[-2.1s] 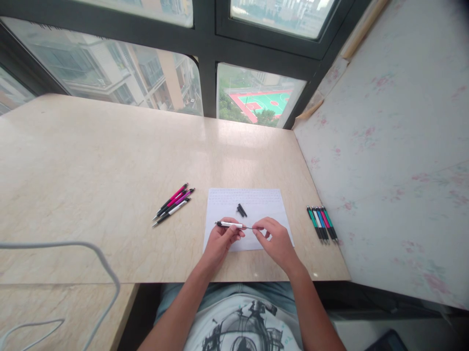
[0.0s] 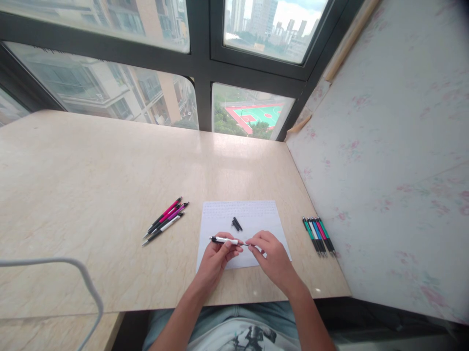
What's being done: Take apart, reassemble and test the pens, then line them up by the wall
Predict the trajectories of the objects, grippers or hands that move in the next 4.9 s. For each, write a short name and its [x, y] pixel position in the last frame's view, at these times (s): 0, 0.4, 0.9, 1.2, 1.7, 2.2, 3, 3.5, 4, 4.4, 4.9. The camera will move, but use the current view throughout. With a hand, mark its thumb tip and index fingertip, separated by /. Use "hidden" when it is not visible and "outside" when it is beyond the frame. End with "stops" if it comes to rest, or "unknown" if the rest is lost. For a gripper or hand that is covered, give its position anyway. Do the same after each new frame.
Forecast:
white pen barrel with black clicker: [225, 240] [225, 240] [224, 239] [223, 238] [222, 238] [228, 241] [223, 240] [229, 241] [226, 237] [230, 241] [235, 241]
thin ink refill: [243, 244] [245, 244] [247, 243] [244, 240] [244, 241] [247, 247] [242, 225] [250, 228] stops
left hand: [232, 242]/[233, 240] [232, 242]/[233, 240] [231, 240]/[231, 239] [229, 239]/[229, 238] [228, 239]/[229, 238] [235, 243]/[236, 243] [230, 241]/[233, 240] [236, 243]/[233, 242] [234, 240]/[231, 239] [236, 243]/[235, 243] [242, 242]/[238, 238]
right hand: [252, 247]/[245, 247] [253, 245]/[245, 239] [258, 246]/[250, 243] [262, 239]/[257, 234] [251, 223]/[246, 225] [251, 250]/[245, 251] [251, 232]/[248, 231] [241, 241]/[238, 244] [254, 237]/[250, 239] [251, 225]/[247, 222] [252, 248]/[246, 244]

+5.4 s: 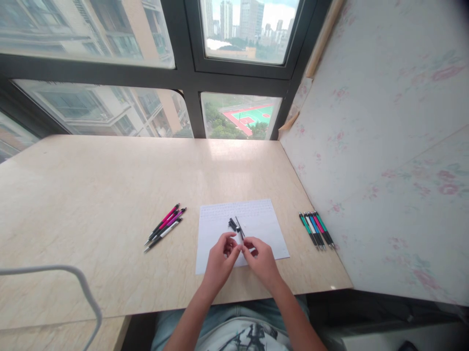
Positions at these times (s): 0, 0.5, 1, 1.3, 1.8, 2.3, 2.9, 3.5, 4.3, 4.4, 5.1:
white pen barrel with black clicker: [240, 237] [257, 227] [250, 229] [250, 230] [250, 230] [250, 230] [250, 232] [225, 238] [218, 239] stops
left hand: [241, 246]/[237, 238] [236, 249]/[238, 247] [235, 250]/[238, 250] [232, 253]/[234, 260] [234, 254]/[235, 260] [231, 253]/[233, 260] [224, 252]/[227, 250] [230, 242]/[234, 244] [223, 241]/[226, 238] stops
right hand: [243, 246]/[240, 246] [261, 238]/[259, 236] [260, 240]/[260, 251] [256, 247]/[260, 261] [255, 249]/[257, 262] [255, 255]/[258, 269] [256, 240]/[256, 239] [245, 245]/[240, 248] [248, 232]/[243, 231] [248, 232]/[242, 230] [237, 248]/[234, 251]

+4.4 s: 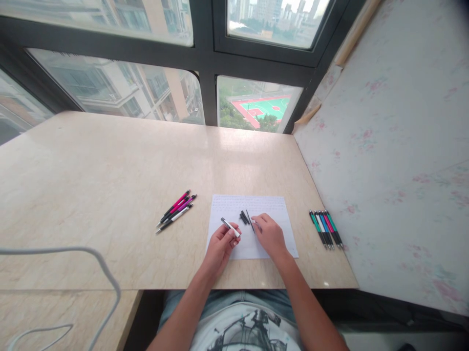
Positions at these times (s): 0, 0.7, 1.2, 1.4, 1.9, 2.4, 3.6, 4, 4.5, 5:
thin ink refill: [251, 221] [251, 221] [251, 221] [251, 221] [251, 221] [251, 218] [251, 236] [246, 234] stops
left hand: [234, 230]/[237, 227] [234, 230]/[235, 224] [236, 232]/[238, 230] [237, 233]/[240, 229] [238, 233]/[239, 230] [235, 230]/[235, 227] [228, 227]/[227, 224] [235, 231]/[236, 228] stops
right hand: [257, 224]/[251, 221] [247, 238]/[244, 241] [245, 240]/[242, 241] [245, 239]/[243, 242] [249, 238]/[246, 241] [255, 229]/[255, 230] [264, 241]/[260, 241] [256, 238]/[252, 235] [258, 223]/[253, 221] [253, 221]/[248, 218]

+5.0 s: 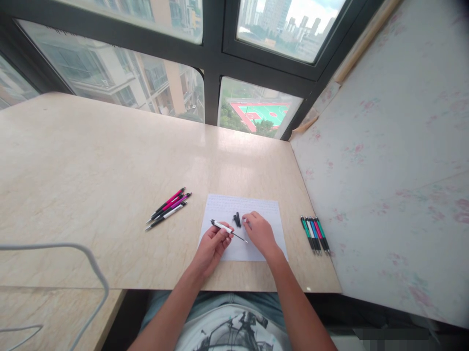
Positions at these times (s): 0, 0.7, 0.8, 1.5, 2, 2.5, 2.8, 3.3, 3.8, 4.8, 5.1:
black pen front tube: [239, 219] [239, 219] [239, 219] [239, 219] [239, 219] [239, 219] [239, 219] [238, 220] [255, 225] [256, 236] [253, 236]
right hand: [247, 223]/[242, 220] [257, 240]/[256, 243] [257, 240]/[255, 243] [257, 240]/[254, 243] [256, 240]/[254, 244] [249, 237]/[248, 240] [247, 239]/[244, 229] [240, 229]/[237, 214] [257, 229]/[251, 226] [258, 240]/[254, 238] [255, 241]/[251, 238]

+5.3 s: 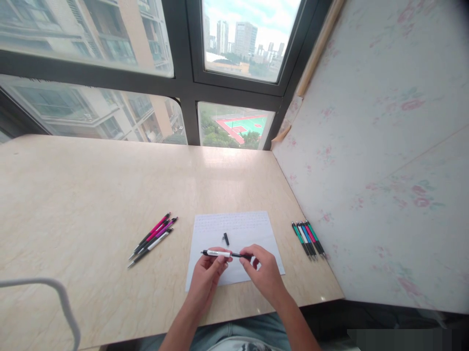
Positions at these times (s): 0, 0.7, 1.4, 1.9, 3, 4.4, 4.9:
black pen front tube: [240, 255] [239, 256] [238, 258] [237, 257] [236, 258] [228, 254] [229, 253]
black rubber grip sleeve: [226, 239] [226, 239] [226, 239] [226, 239] [226, 239] [226, 239] [243, 244]
left hand: [225, 256]/[224, 252] [225, 258]/[224, 255] [224, 259]/[223, 254] [223, 257]/[223, 253] [224, 257]/[224, 255] [214, 254]/[215, 250] [216, 254]/[216, 251]
right hand: [244, 260]/[240, 258] [240, 260]/[236, 260] [238, 261]/[235, 262] [238, 262]/[236, 251] [241, 256]/[242, 271] [228, 247]/[229, 230] [248, 249]/[245, 246]

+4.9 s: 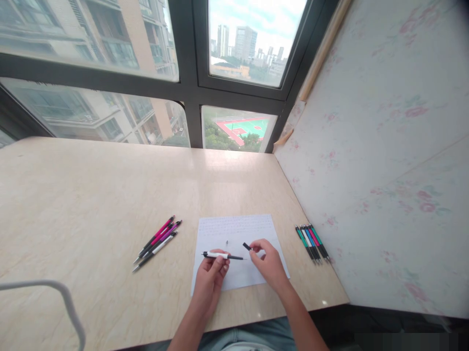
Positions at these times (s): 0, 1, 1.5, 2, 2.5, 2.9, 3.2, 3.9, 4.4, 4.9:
white pen barrel with black clicker: [216, 255] [225, 261] [218, 257] [215, 255] [217, 256] [217, 258] [220, 258] stops
black rubber grip sleeve: [248, 248] [253, 262] [237, 261] [236, 258] [238, 256] [239, 258] stops
small silver pen tip: [227, 243] [227, 243] [227, 243] [237, 249] [249, 256] [250, 259] stops
left hand: [221, 258]/[222, 254] [232, 265]/[232, 259] [225, 260]/[223, 256] [223, 257]/[221, 252] [226, 258]/[224, 254] [226, 260]/[224, 255] stops
right hand: [253, 253]/[250, 249] [251, 265]/[247, 262] [249, 248]/[243, 249] [236, 244]/[232, 244] [250, 259]/[249, 258] [253, 262]/[250, 261] [252, 262]/[249, 261] [253, 256]/[250, 272] [247, 264]/[248, 260] [252, 258]/[248, 258]

